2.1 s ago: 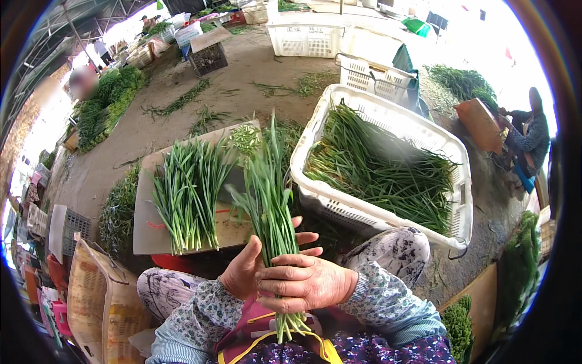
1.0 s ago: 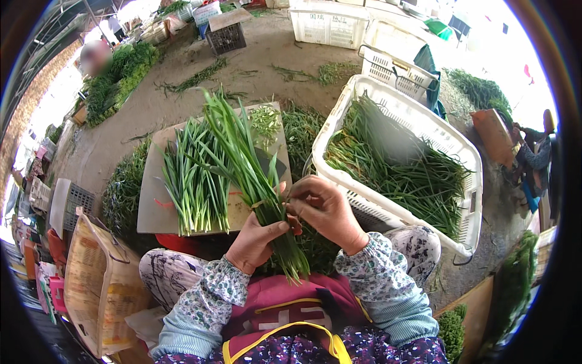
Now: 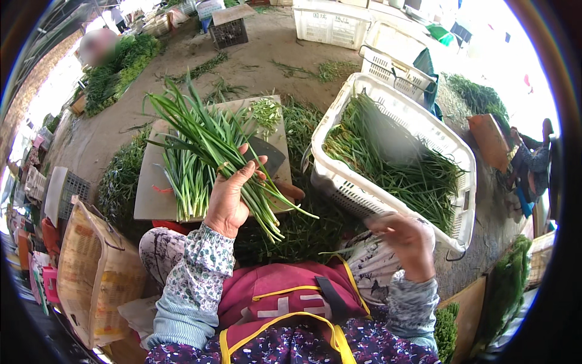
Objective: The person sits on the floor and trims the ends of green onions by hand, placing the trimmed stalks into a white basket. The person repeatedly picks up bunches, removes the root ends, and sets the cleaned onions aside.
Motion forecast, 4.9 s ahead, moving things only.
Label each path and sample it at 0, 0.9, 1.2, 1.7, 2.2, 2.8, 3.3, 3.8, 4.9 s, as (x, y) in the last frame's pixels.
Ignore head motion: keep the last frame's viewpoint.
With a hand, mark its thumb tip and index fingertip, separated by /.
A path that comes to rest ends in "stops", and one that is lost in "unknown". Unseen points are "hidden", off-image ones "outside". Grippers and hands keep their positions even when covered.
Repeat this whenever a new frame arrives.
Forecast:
bunch of green onions: (220, 157) (244, 152) (257, 152) (219, 167) (227, 155) (230, 148) (218, 148) (244, 152) (264, 161)
left hand: (250, 163)/(246, 147) (271, 183)/(268, 165) (282, 195)/(278, 177) (244, 180)/(244, 163) (244, 164)/(249, 145) (261, 175)/(269, 159) (253, 179)/(251, 161) (265, 189)/(259, 183) (276, 188)/(284, 173)
right hand: (385, 236)/(386, 222) (287, 237)/(286, 223) (264, 200)/(268, 191) (320, 244)/(316, 236) (298, 233)/(299, 229) (285, 226)/(287, 224) (299, 236)/(305, 234) (290, 241)/(287, 216) (272, 227)/(270, 237)

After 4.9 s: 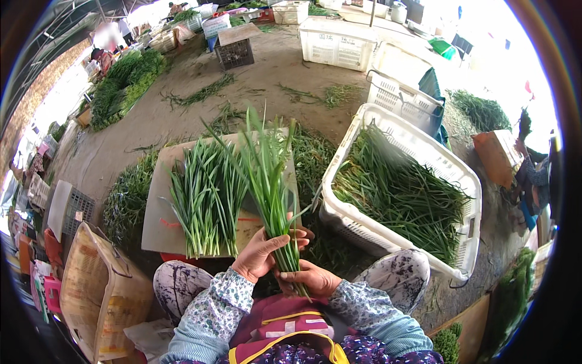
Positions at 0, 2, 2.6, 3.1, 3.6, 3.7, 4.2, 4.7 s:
bunch of green onions: (275, 207) (208, 205) (244, 202) (228, 192) (200, 182) (209, 184) (214, 185) (214, 185)
left hand: (287, 237)/(294, 218) (233, 219)/(229, 200) (265, 240)/(265, 221) (244, 230)/(244, 222) (212, 194)/(209, 185) (218, 200)/(214, 190) (219, 201)/(213, 172) (223, 200)/(216, 184)
right hand: (282, 272)/(280, 280) (294, 255)/(293, 249) (291, 280)/(295, 278) (294, 284)/(297, 280) (296, 288)/(297, 284) (296, 289)/(297, 285) (299, 289)/(299, 287) (302, 288)/(301, 286)

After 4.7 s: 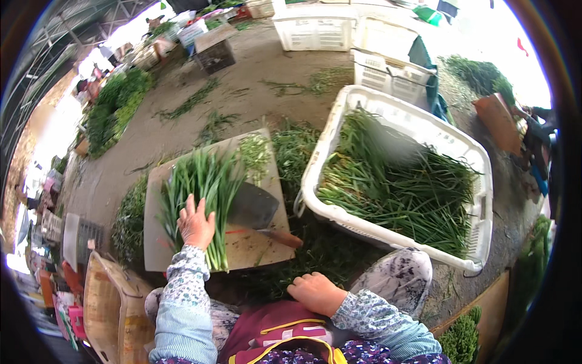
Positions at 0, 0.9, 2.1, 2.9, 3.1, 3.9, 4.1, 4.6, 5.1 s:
bunch of untrimmed green onions: hidden (368, 137) (387, 140) (438, 166) (444, 178) (287, 248) (272, 271) (268, 292) (276, 292)
left hand: (209, 217)/(199, 202) (325, 197)/(331, 189) (322, 197)/(328, 190) (304, 167)/(309, 164) (321, 171)/(307, 130) (287, 282)/(288, 247) (257, 306)/(270, 274) (257, 318)/(271, 299) (273, 329)/(260, 282)
right hand: (297, 296)/(296, 294) (364, 134)/(366, 124) (394, 138)/(397, 117) (496, 140)/(488, 124) (480, 140)/(471, 120) (333, 209)/(330, 170) (331, 253)/(323, 222) (298, 276)/(297, 243) (305, 273)/(300, 254)

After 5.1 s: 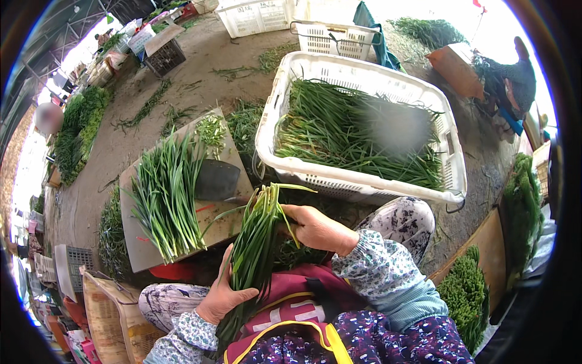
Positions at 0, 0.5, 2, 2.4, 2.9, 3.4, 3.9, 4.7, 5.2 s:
bunch of untrimmed green onions: (253, 253) (258, 250) (254, 260) (214, 254) (214, 266) (221, 265) (215, 263) (234, 259) (212, 251)
small handful of green onion stalks: hidden hidden hidden hidden hidden hidden hidden (280, 225) (313, 203)
left hand: (259, 294)/(237, 248) (252, 295)/(259, 273) (244, 318)/(242, 283) (223, 312)/(225, 292) (221, 323)/(224, 293) (225, 324)/(233, 301) (221, 320)/(230, 301) (233, 309)/(238, 283) (227, 297)/(234, 282)
right hand: (276, 226)/(268, 209) (287, 221)/(287, 212) (337, 158)/(331, 164) (294, 228)/(289, 228) (290, 241)/(286, 235) (263, 234)/(254, 216) (311, 192)/(308, 185) (264, 210)/(255, 216) (284, 179)/(284, 170)

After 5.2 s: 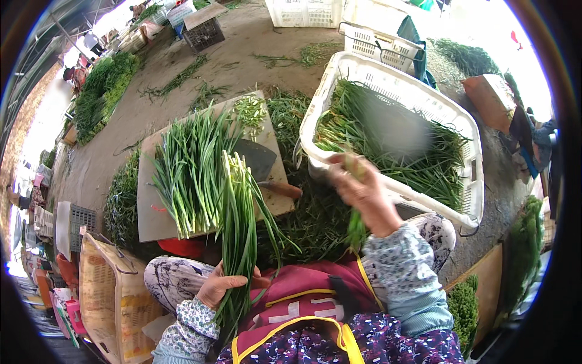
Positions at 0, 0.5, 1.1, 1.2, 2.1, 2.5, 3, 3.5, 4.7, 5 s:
bunch of untrimmed green onions: (238, 232) (251, 245) (251, 258) (247, 255) (251, 247) (254, 244) (259, 249) (231, 248) (284, 213) (255, 202)
small handful of green onion stalks: (355, 200) (299, 202) (352, 183) (347, 178) (321, 209) (310, 218) (314, 209) (369, 181) (331, 220) (364, 217)
left hand: (245, 282)/(254, 267) (240, 283)/(254, 273) (241, 306)/(251, 287) (243, 305)/(249, 286) (252, 290)/(249, 269) (258, 288)/(250, 267) (259, 289)/(252, 267) (236, 292)/(229, 272) (283, 253)/(283, 236) (263, 246)/(260, 233)
right hand: (332, 172)/(331, 162) (279, 211)/(277, 200) (329, 179)/(326, 180) (334, 186)/(332, 179) (301, 211)/(301, 189) (299, 220)/(303, 205) (315, 205)/(312, 202) (364, 179)/(365, 181) (313, 219)/(309, 210) (355, 217)/(351, 204)

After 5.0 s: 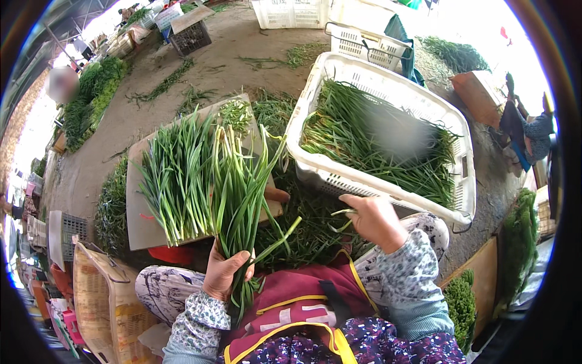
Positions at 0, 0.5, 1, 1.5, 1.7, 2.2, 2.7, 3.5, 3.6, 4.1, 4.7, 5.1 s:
bunch of untrimmed green onions: (238, 209) (247, 212) (266, 221) (256, 223) (256, 224) (258, 231) (220, 240) (247, 240) (242, 237) (221, 226) (243, 226) (247, 224)
small handful of green onion stalks: (350, 218) (321, 219) (318, 212) (344, 217) (344, 217) (358, 196) (322, 210) (300, 216) (303, 216) (358, 211) (289, 223) (295, 219)
left hand: (249, 253)/(245, 240) (260, 257)/(253, 235) (267, 266)/(261, 244) (262, 265)/(254, 243) (261, 265)/(254, 244) (256, 275)/(251, 253) (225, 284)/(219, 261) (243, 291)/(248, 260) (217, 278)/(254, 266) (229, 264)/(238, 248) (255, 272)/(245, 239) (257, 269)/(257, 240)
right hand: (341, 220)/(337, 206) (316, 196)/(306, 213) (306, 173)/(300, 161) (327, 183)/(320, 179) (330, 178)/(325, 177) (340, 175)/(340, 177) (309, 224)/(313, 217) (286, 192)/(278, 192) (300, 188)/(291, 198) (333, 195)/(334, 186) (266, 223)/(260, 220) (275, 212)/(273, 200)

